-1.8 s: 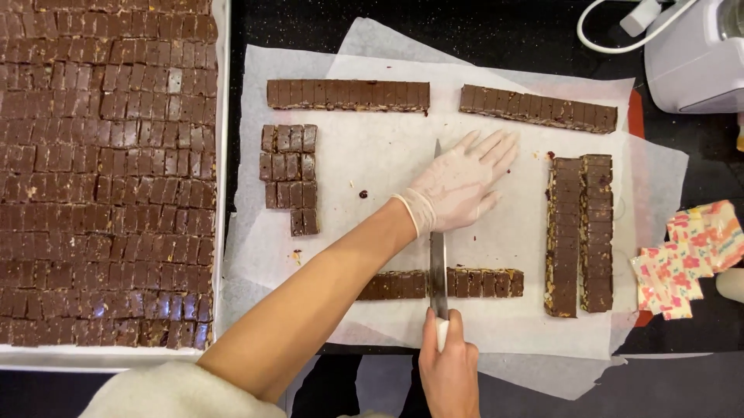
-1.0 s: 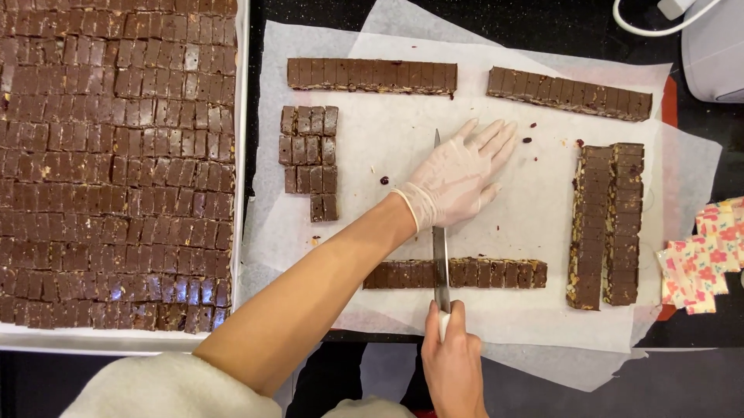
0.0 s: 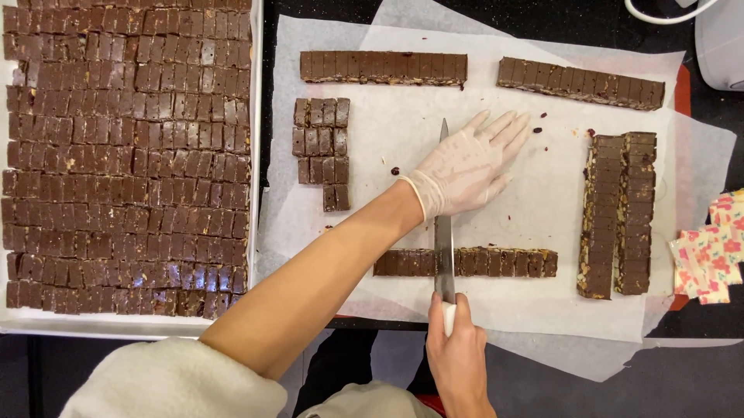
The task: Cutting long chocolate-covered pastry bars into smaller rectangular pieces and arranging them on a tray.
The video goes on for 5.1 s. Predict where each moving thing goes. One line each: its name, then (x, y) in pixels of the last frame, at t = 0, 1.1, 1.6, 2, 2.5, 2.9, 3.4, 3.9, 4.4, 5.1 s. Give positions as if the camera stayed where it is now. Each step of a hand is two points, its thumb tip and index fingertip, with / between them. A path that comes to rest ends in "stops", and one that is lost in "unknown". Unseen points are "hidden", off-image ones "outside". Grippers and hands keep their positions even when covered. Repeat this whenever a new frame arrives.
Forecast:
large knife with white handle: (444, 246) (432, 238) (441, 240) (430, 244) (429, 241) (424, 240) (425, 240) (415, 241) (409, 241) (404, 242)
left hand: (510, 181)/(531, 129) (483, 178)/(507, 134) (515, 177)/(539, 128) (495, 176)/(512, 130) (490, 181)/(505, 135) (480, 182)/(498, 134) (493, 176)/(513, 127) (473, 178)/(488, 129) (464, 181)/(484, 136) (463, 177)/(480, 131)
right hand: (433, 303)/(439, 306) (421, 295)/(437, 294) (431, 298)/(433, 304) (421, 300)/(427, 301) (416, 301)/(430, 300) (411, 298)/(430, 292) (416, 300)/(419, 308) (405, 301)/(421, 297) (399, 301)/(415, 300) (393, 303)/(403, 303)

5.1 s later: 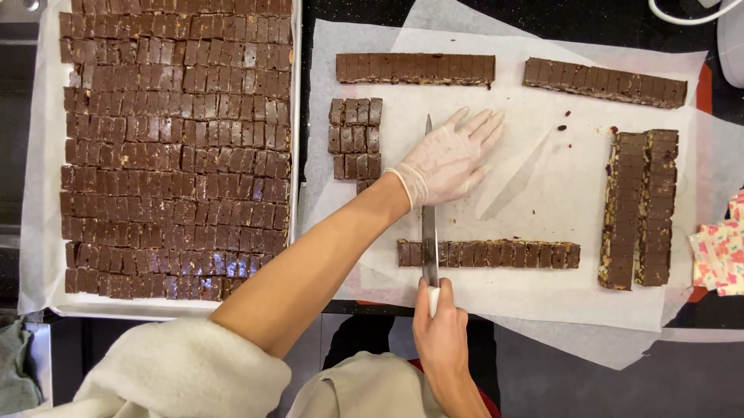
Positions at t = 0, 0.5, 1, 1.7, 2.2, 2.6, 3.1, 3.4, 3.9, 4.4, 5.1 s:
large knife with white handle: (430, 232) (426, 230) (425, 236) (413, 234) (413, 235) (414, 234) (411, 237) (410, 232) (507, 270) (499, 277) (499, 268)
left hand: (489, 171)/(505, 126) (481, 171)/(499, 127) (480, 174)/(500, 134) (466, 166)/(478, 121) (461, 169)/(473, 123) (463, 172)/(479, 129) (423, 182)/(433, 149) (397, 267)/(397, 234) (401, 269)/(403, 239) (409, 270)/(412, 236) (416, 258)/(412, 228)
right hand: (421, 289)/(429, 290) (415, 289)/(430, 288) (412, 287)/(428, 285) (406, 290)/(420, 285) (405, 290)/(421, 292) (405, 292)/(424, 286) (404, 284)/(415, 285) (403, 283)/(413, 281) (484, 304)/(478, 323) (480, 310)/(479, 331) (482, 300)/(476, 321)

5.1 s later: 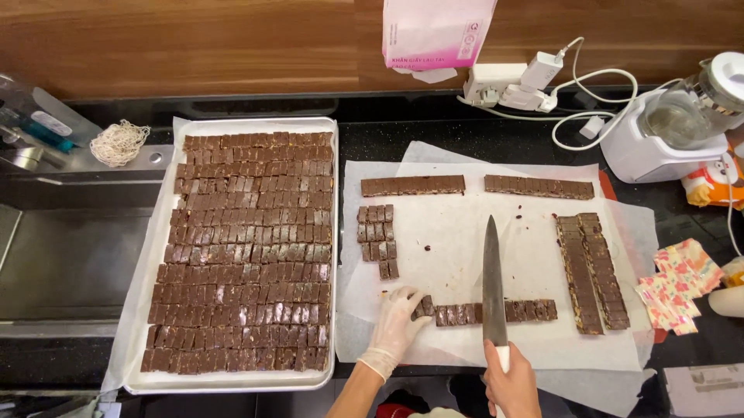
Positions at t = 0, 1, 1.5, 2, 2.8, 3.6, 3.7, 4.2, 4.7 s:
large knife with white handle: (494, 313) (523, 311) (520, 307) (528, 315) (545, 332) (543, 312) (547, 312) (551, 331) (570, 307)
first bunch of cut chocolate pieces: (421, 308) (396, 211) stops
second bunch of cut chocolate pieces: (453, 315) (453, 315) (453, 315) (449, 296) (424, 210) stops
third bunch of cut chocolate pieces: (480, 312) (480, 312) (480, 312) (480, 312) (480, 312) (490, 303) (485, 285) (458, 209) (446, 212)
left hand: (431, 319)/(424, 294) (403, 221)/(402, 201) (462, 332)/(453, 279) (464, 308)/(451, 286) (438, 222)/(431, 194) (500, 315)/(483, 293) (498, 294)/(495, 264) (468, 217)/(459, 196) (511, 279)/(504, 252)
right hand: (487, 341)/(486, 361) (512, 337)/(505, 347) (509, 336)/(502, 350) (519, 344)/(514, 354) (527, 359)/(525, 370) (532, 340)/(525, 354) (536, 340)/(528, 352) (537, 356)/(545, 372) (564, 332)/(556, 342)

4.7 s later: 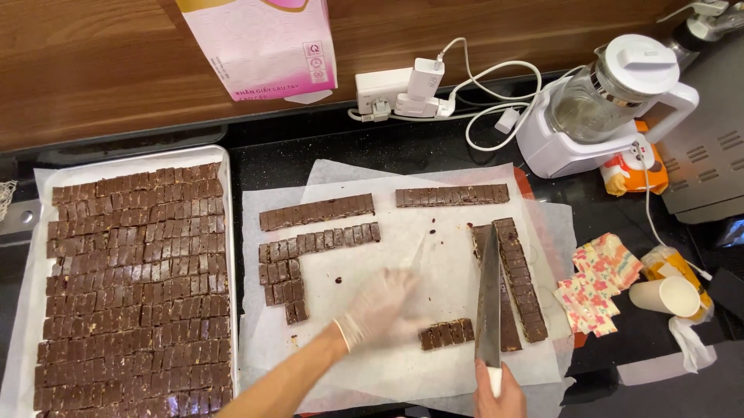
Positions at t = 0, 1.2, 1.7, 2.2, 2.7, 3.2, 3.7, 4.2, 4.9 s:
large knife with white handle: (488, 329) (521, 316) (529, 311) (537, 315) (550, 315) (549, 312) (548, 306) (550, 306) (494, 322)
fourth bunch of cut chocolate pieces: (443, 334) (399, 226) stops
single chocolate end piece: (468, 330) (468, 330) (476, 336) (425, 223) stops
long chocolate-covered bar: (501, 290) (501, 290) (501, 290) (501, 290) (501, 290) (501, 290) (494, 285) (489, 291) (412, 321)
left hand: (420, 313)/(416, 279) (410, 237)/(401, 213) (484, 360)/(479, 325) (431, 238)/(426, 210) (395, 250)/(392, 212) (418, 236)/(431, 234) (488, 257)/(488, 259) (480, 257)/(476, 278) (388, 322)/(405, 307)
right hand: (480, 359)/(476, 368) (513, 348)/(507, 358) (520, 342)/(515, 353) (529, 346)/(525, 361) (540, 345)/(536, 363) (539, 342)/(547, 368) (538, 336)/(547, 363) (541, 333)/(550, 358) (488, 357)/(495, 376)

